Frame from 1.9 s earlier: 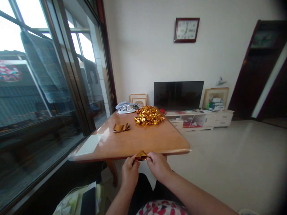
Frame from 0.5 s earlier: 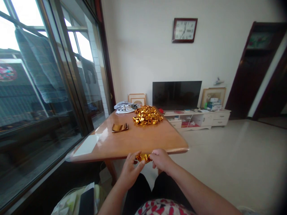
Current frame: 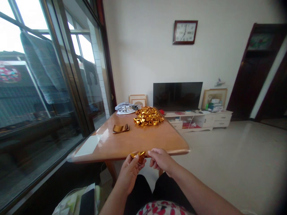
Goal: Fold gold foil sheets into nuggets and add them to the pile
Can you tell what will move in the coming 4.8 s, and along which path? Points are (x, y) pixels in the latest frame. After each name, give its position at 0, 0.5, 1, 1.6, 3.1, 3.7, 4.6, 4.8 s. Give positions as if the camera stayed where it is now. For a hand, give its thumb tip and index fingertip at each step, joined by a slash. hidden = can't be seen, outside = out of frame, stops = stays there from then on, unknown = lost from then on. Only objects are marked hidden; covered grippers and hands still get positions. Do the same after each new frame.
folded gold foil nugget: (139, 156) (141, 158) (142, 158) (137, 152) (145, 163) (144, 153) (144, 155) (144, 155)
left hand: (138, 156)/(140, 153) (137, 156)/(141, 154) (139, 156)/(145, 156) (139, 156)/(136, 149) (145, 170)/(145, 154) (145, 160)/(143, 165) (148, 161)/(145, 168) (147, 161)/(145, 168)
right hand: (149, 151)/(148, 158) (146, 155)/(144, 153) (146, 155)/(145, 153) (150, 150)/(150, 156) (153, 161)/(153, 163) (153, 154)/(154, 157) stops

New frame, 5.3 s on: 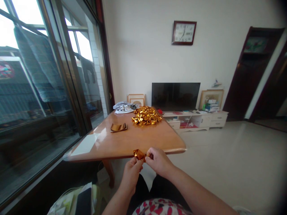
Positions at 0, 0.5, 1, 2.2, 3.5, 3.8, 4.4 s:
folded gold foil nugget: (140, 155) (142, 155) (143, 157) (146, 163) (145, 160) (139, 155) (139, 154)
left hand: (145, 160)/(144, 165) (146, 160)/(144, 166) (142, 161)/(140, 164) (140, 161)/(139, 165) (138, 159)/(138, 165) (134, 157)/(134, 161) (133, 159)/(136, 154)

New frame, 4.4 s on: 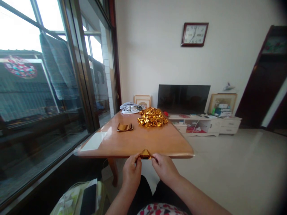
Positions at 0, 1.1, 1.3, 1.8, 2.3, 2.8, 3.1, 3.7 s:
folded gold foil nugget: (145, 155) (146, 155) (146, 156) (147, 157) (150, 148) (154, 141) (153, 138) (150, 134)
left hand: (139, 159)/(142, 155) (140, 160)/(143, 155) (141, 161)/(144, 156) (142, 161)/(145, 156) (143, 153)/(140, 146) (147, 148)/(146, 140) (149, 144)/(150, 136) (148, 140)/(150, 136)
right hand: (154, 159)/(152, 162) (153, 159)/(152, 162) (153, 159)/(152, 162) (154, 157)/(156, 163) (157, 149)/(157, 155) (159, 146)/(158, 149) (158, 143)/(157, 146) (154, 139)/(153, 143)

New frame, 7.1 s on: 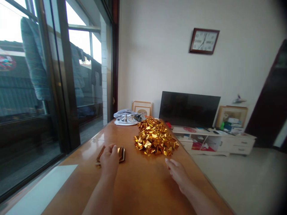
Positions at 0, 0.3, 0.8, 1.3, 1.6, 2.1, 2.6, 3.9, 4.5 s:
white-backed gold foil sheet: (111, 153) (111, 153) (110, 153) (109, 154) (109, 153) (110, 153) (110, 147) (153, 177) (157, 175)
left hand: (116, 146)/(116, 146) (115, 149)/(115, 149) (122, 154)/(118, 154) (115, 156)/(117, 162) (115, 157)/(116, 163) (113, 155)/(115, 160) (115, 151)/(115, 155) (145, 162)/(144, 164) (150, 167)/(151, 162)
right hand: (165, 158)/(169, 166) (164, 162)/(167, 171) (162, 166)/(168, 174) (161, 166)/(167, 174) (161, 167)/(167, 174) (161, 167)/(167, 175) (161, 167)/(167, 175) (163, 175)/(157, 165) (164, 172)/(161, 172)

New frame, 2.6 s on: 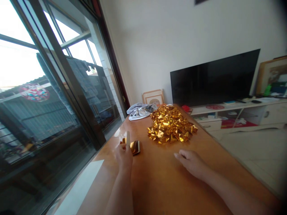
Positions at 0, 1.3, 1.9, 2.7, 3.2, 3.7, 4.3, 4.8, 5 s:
white-backed gold foil sheet: (125, 142) (169, 165) (173, 163) (173, 161) (173, 161) (172, 160) stops
left hand: (129, 145)/(130, 149) (158, 152)/(157, 153) (163, 157)/(163, 151) (176, 182)/(172, 171) (171, 177)/(173, 177) (171, 176)/(173, 176) (165, 171)/(167, 176) (166, 168)/(164, 175) (166, 166)/(165, 175)
right hand: (176, 155)/(184, 162) (179, 162)/(172, 153) (181, 159)/(177, 160) (181, 158)/(178, 158) (182, 157)/(181, 160) (186, 175)/(183, 173) (186, 171)/(187, 174) (183, 169)/(185, 170) (183, 168)/(185, 169)

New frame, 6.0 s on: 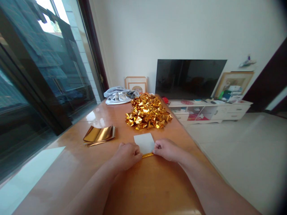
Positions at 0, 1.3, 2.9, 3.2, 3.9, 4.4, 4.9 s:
left hand: (139, 154)/(137, 159) (141, 156)/(155, 156) (138, 159)/(145, 161) (132, 160)/(140, 165) (138, 158)/(143, 157) (137, 153)/(141, 150) (137, 151)/(141, 148)
right hand: (154, 152)/(156, 153) (159, 151)/(163, 151) (156, 154)/(160, 154) (156, 153)/(160, 153) (157, 152)/(160, 153) (152, 154)/(152, 150) (155, 153)/(157, 155)

